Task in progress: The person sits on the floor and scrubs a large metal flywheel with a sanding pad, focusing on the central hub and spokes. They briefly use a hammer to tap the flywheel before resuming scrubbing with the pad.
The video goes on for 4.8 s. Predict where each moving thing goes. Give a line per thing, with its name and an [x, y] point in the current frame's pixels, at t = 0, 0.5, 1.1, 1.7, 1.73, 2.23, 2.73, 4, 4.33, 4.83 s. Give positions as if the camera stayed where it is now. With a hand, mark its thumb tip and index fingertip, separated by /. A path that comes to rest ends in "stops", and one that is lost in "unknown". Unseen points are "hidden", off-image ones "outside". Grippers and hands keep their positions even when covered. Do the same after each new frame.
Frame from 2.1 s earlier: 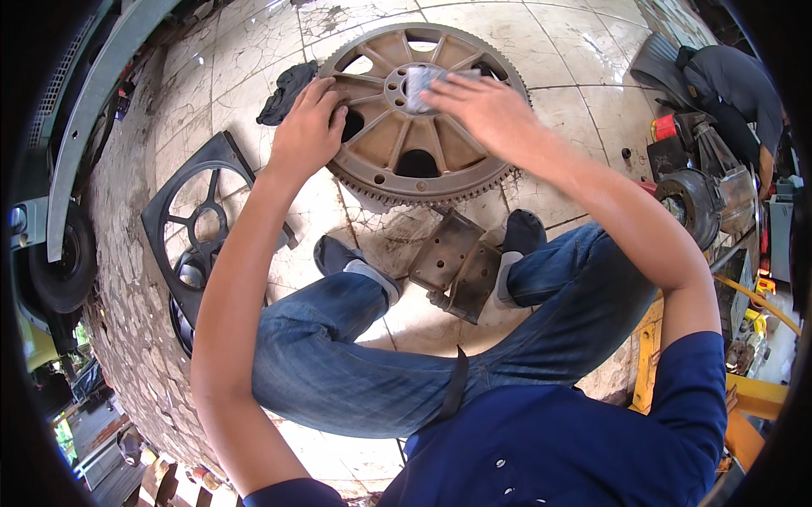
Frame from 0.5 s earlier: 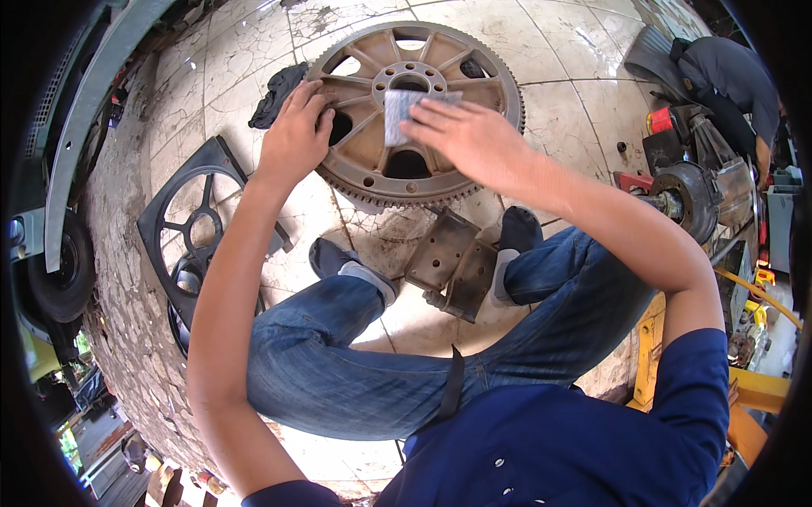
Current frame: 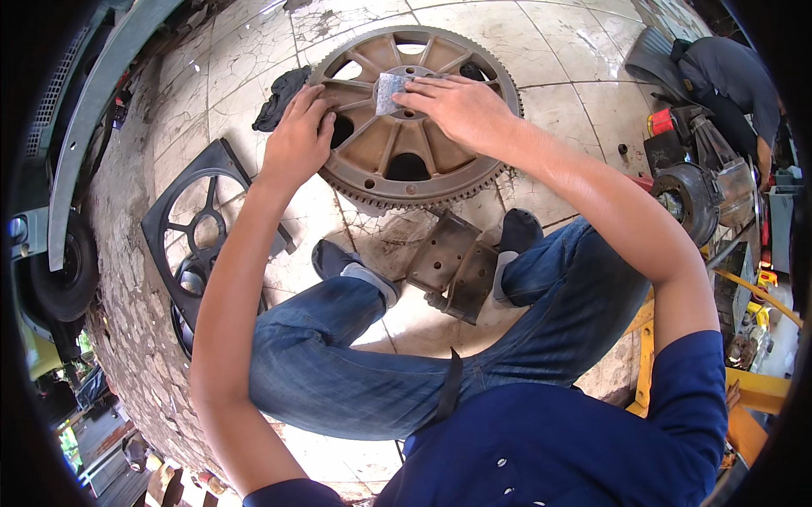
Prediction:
gray sanding pad with red underside: [398, 94] [399, 93] [418, 70] [384, 104] [386, 102] [416, 80] [402, 107] [384, 180] [367, 172] [374, 174]
left hand: [328, 115]/[330, 102] [329, 116]/[330, 102] [330, 115]/[329, 103] [328, 116]/[329, 103] [328, 116]/[329, 103] [329, 116]/[330, 101] [327, 117]/[328, 104] [300, 125]/[293, 134] [293, 117]/[292, 97] [301, 117]/[296, 98]
right hand: [429, 111]/[397, 96] [428, 112]/[399, 96] [443, 91]/[410, 78] [412, 128]/[378, 114] [412, 125]/[380, 111] [438, 99]/[407, 87] [439, 120]/[405, 112] [415, 211]/[373, 192] [398, 209]/[357, 181] [397, 199]/[369, 184]

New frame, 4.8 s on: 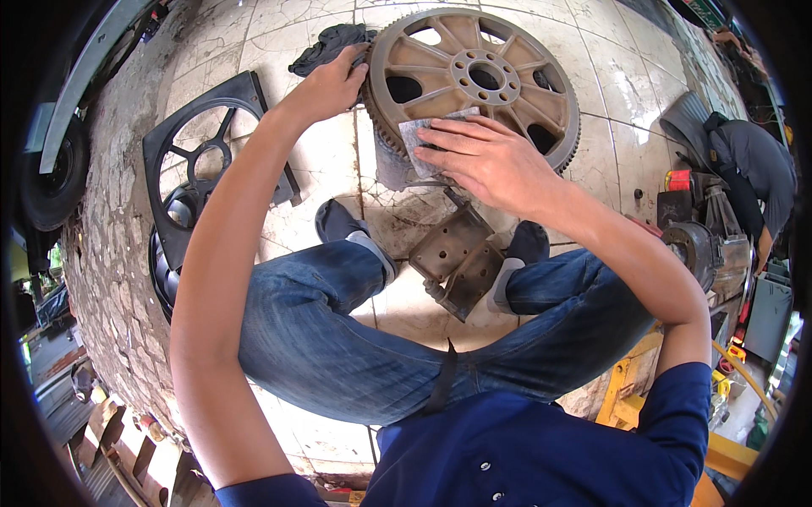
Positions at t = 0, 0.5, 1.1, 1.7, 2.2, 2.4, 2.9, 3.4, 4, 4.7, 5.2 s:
large toothed metal flywheel: [481, 82] [481, 82] [481, 82] [481, 82] [483, 85] [471, 87] [464, 86] [468, 92] [464, 100] [472, 100] [472, 100]
gray sanding pad with red underside: [431, 142] [418, 138] [460, 156] [452, 159] [595, 79] [575, 107] [569, 95] [575, 99] [574, 112] [493, 110] [499, 114]
left hand: [363, 65]/[360, 46] [366, 67]/[356, 72] [371, 68]/[364, 71] [422, 86]/[431, 62] [390, 56]/[359, 42] [391, 61]/[345, 63] [389, 59]/[354, 76] [382, 68]/[358, 82] [380, 81]/[341, 86] [420, 102]/[431, 66] [411, 95]/[408, 79]
right hand: [447, 174]/[424, 150] [437, 161]/[408, 137] [473, 188]/[445, 160] [466, 196]/[439, 163] [589, 84]/[580, 72] [580, 89]/[574, 90] [546, 89]/[554, 99] [551, 93]/[558, 95] [569, 100]/[567, 102] [507, 132]/[483, 106] [518, 135]/[494, 109]

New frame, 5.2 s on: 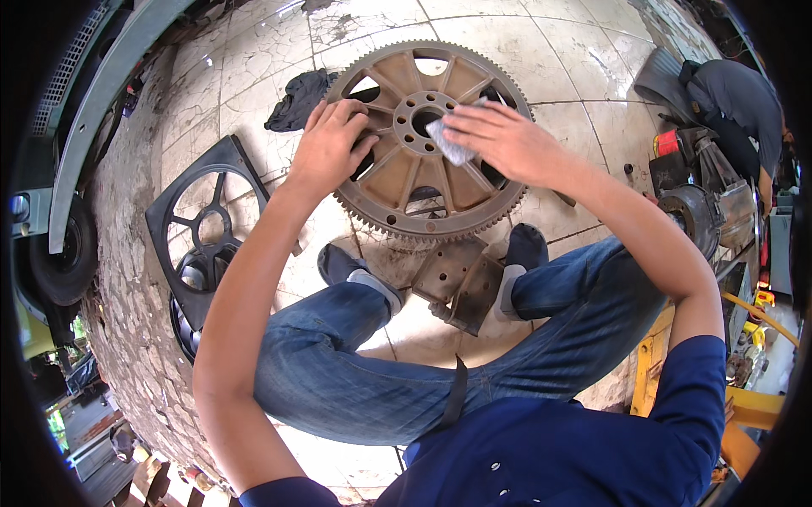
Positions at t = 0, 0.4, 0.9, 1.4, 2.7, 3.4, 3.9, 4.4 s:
gray sanding pad with red underside: [454, 136] [463, 131] [457, 136] [464, 142] [466, 128] [470, 127] [461, 143] [459, 139]
left hand: [369, 139]/[362, 124] [367, 137]/[357, 124] [365, 138]/[358, 123] [376, 141]/[385, 109] [369, 151]/[412, 140] [392, 159]/[416, 143] [398, 160]/[422, 145] [379, 146]/[424, 110]

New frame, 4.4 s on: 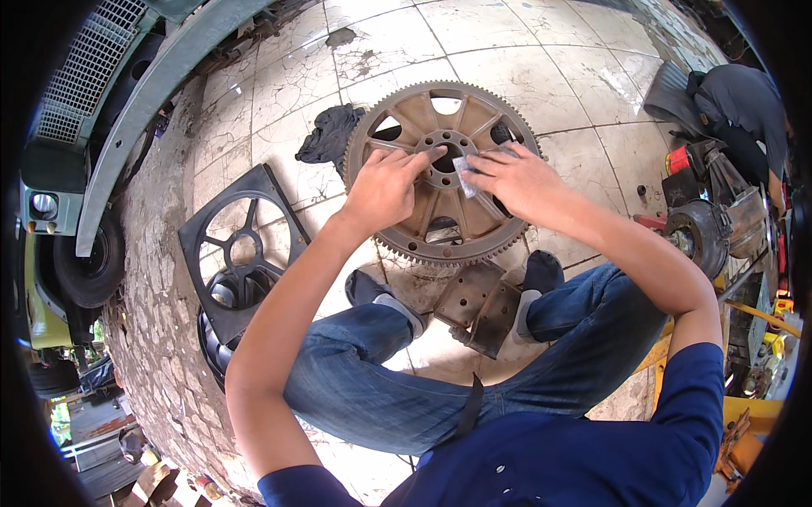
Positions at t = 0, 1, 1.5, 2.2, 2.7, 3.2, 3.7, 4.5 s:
gray sanding pad with red underside: [475, 172] [465, 175] [469, 164] [460, 184] [458, 177] [464, 170] [456, 184] [465, 166]
left hand: [403, 180]/[442, 147] [396, 176]/[433, 142] [395, 179]/[438, 154] [396, 171]/[427, 140] [401, 169]/[427, 139] [408, 160]/[422, 141] [410, 156]/[425, 138] [393, 168]/[414, 155]
right hand: [495, 187]/[470, 170] [486, 190]/[459, 175] [489, 183]/[462, 162] [481, 201]/[455, 182] [476, 198]/[453, 181] [481, 189]/[457, 174] [478, 199]/[452, 183] [491, 179]/[461, 165]

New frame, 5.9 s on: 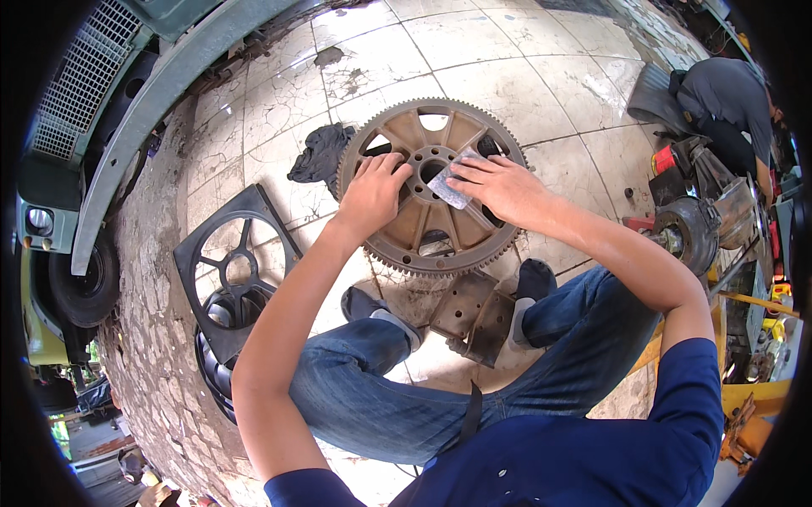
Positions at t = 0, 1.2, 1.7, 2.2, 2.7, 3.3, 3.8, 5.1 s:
gray sanding pad with red underside: [457, 179] [462, 182] [457, 199] [460, 178] [455, 194] [451, 194] [469, 174] [461, 182]
left hand: [392, 187]/[406, 170] [393, 187]/[406, 168] [387, 194]/[412, 181] [393, 195]/[413, 187] [389, 188]/[410, 172] stops

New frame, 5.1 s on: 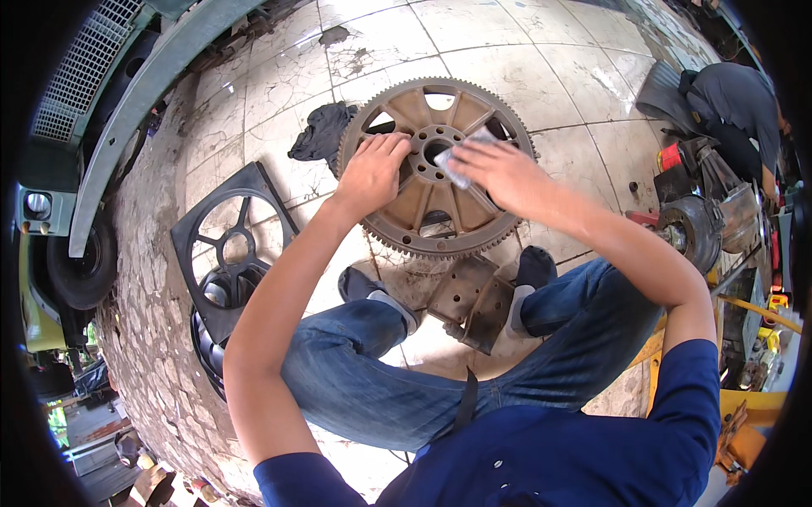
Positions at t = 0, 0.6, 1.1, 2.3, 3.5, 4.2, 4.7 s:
gray sanding pad with red underside: [464, 158] [464, 152] [462, 151] [431, 135] [472, 163] [520, 204] [524, 184]
left hand: [393, 165]/[407, 144] [387, 163]/[410, 138] [389, 162]/[410, 137] [361, 141]/[343, 117] stops
right hand: [484, 173]/[452, 162] [482, 172]/[450, 161] [490, 163]/[450, 151] [452, 148]/[418, 132] [492, 177]/[461, 161] [535, 224]/[508, 207] [550, 204]/[524, 184]

